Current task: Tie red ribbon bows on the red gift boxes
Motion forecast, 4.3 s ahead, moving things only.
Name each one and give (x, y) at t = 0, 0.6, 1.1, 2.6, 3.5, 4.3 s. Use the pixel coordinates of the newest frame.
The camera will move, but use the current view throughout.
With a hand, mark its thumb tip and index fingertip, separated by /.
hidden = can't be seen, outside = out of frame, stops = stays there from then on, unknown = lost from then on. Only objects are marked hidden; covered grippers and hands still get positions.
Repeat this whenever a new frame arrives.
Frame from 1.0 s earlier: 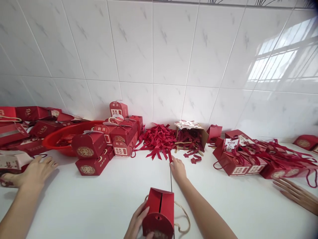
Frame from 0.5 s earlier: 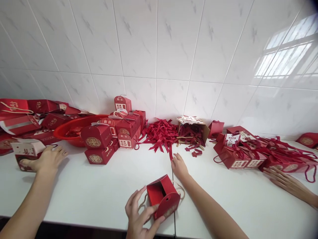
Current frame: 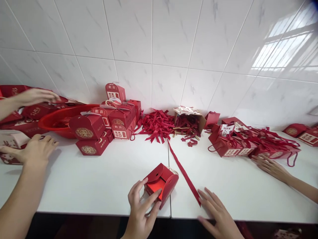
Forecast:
red satin ribbon: (185, 174) (220, 185) (294, 209) (179, 187) (210, 197) (167, 187)
left hand: (153, 200)/(161, 191) (155, 202)/(152, 185) (155, 174)/(147, 163) (163, 176)/(170, 176) (153, 171)/(154, 166) (149, 175)/(149, 171)

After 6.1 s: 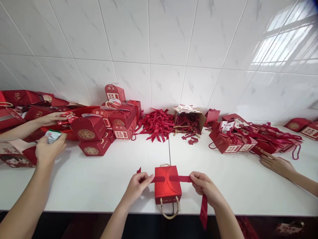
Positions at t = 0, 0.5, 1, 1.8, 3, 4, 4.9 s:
red satin ribbon: (171, 179) (169, 178) (167, 176) (169, 176) (171, 178) (165, 164) (168, 179)
left hand: (156, 176)/(146, 186) (142, 186)/(140, 194) (147, 183)/(144, 172) (139, 179)/(139, 179) (157, 139)/(157, 146) (164, 158)/(170, 169) (161, 179)/(159, 170)
right hand: (189, 174)/(193, 183) (194, 181)/(194, 190) (192, 175)/(187, 175) (199, 174)/(198, 173) (188, 140)/(184, 141) (178, 160)/(165, 161) (172, 188)/(172, 164)

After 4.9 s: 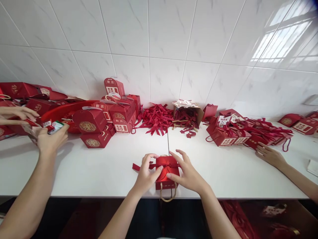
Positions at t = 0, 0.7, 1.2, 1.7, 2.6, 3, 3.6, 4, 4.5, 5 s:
red gift box with rope handles: (167, 173) (167, 171) (172, 175) (170, 178) (169, 180) (167, 179) (167, 180) (163, 178) (215, 134) (216, 135)
red satin ribbon: (166, 167) (167, 165) (172, 169) (169, 171) (170, 171) (166, 172) (167, 174) (165, 171) (218, 127) (219, 129)
left hand: (160, 167)/(158, 159) (163, 166)/(154, 170) (161, 181)/(164, 187) (164, 170)/(170, 173) (160, 171)/(164, 176) (159, 170)/(158, 177) (154, 167)/(152, 173) (145, 172)/(142, 163) (146, 168)/(142, 163) (151, 167)/(150, 162)
right hand: (170, 175)/(170, 154) (177, 161)/(182, 161) (187, 165)/(186, 171) (174, 171)/(171, 178) (176, 177)/(174, 178) (180, 172)/(180, 175) (183, 177)/(185, 181) (171, 199)/(173, 163) (213, 137)/(226, 132) (211, 154)/(218, 149)

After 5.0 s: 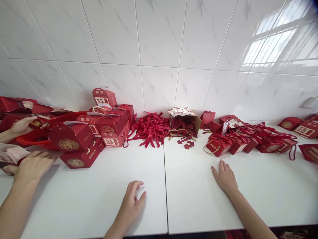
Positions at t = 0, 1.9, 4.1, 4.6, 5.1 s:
red gift box with gold emblem: (72, 137) (72, 137) (72, 137) (104, 161) (150, 195)
red satin ribbon: hidden (173, 188) (155, 220) (182, 225) (230, 235)
left hand: (144, 191)/(143, 184) outside unknown
right hand: (214, 168)/(221, 162) (175, 208)/(174, 214) (222, 198)/(223, 198) unknown

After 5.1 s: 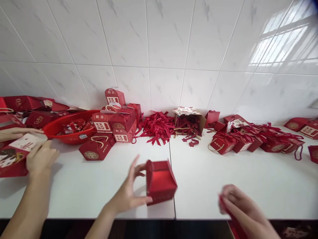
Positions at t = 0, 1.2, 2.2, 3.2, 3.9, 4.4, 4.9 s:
red gift box with gold emblem: (160, 181) (171, 192) (168, 191) (170, 195) (171, 191) stops
red satin ribbon: (231, 214) (196, 195) hidden (172, 187) (181, 185) (173, 182) (171, 183)
left hand: (147, 192)/(136, 155) (175, 180)/(178, 182) (158, 177)/(161, 166) (150, 174)/(150, 180) (163, 178)/(159, 186) (152, 180)/(152, 187) (143, 192)/(140, 179)
right hand: (216, 199)/(214, 195) (180, 177)/(177, 172) unknown

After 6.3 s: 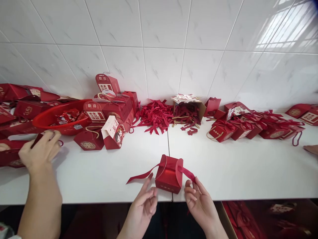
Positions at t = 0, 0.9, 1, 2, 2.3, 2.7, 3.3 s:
red gift box with gold emblem: (169, 174) (169, 173) (169, 173) (170, 183) (169, 187) stops
left hand: (153, 188)/(152, 177) (140, 160)/(141, 160) (144, 158)/(145, 160) (147, 137)/(148, 140) (150, 133)/(148, 130) (153, 131)/(157, 130) (153, 134)/(157, 138)
right hand: (194, 178)/(194, 180) (205, 171)/(201, 168) (206, 172)/(202, 170) (198, 138)/(195, 135) (200, 131)/(194, 132) (198, 128)/(191, 133) (193, 126)/(187, 128)

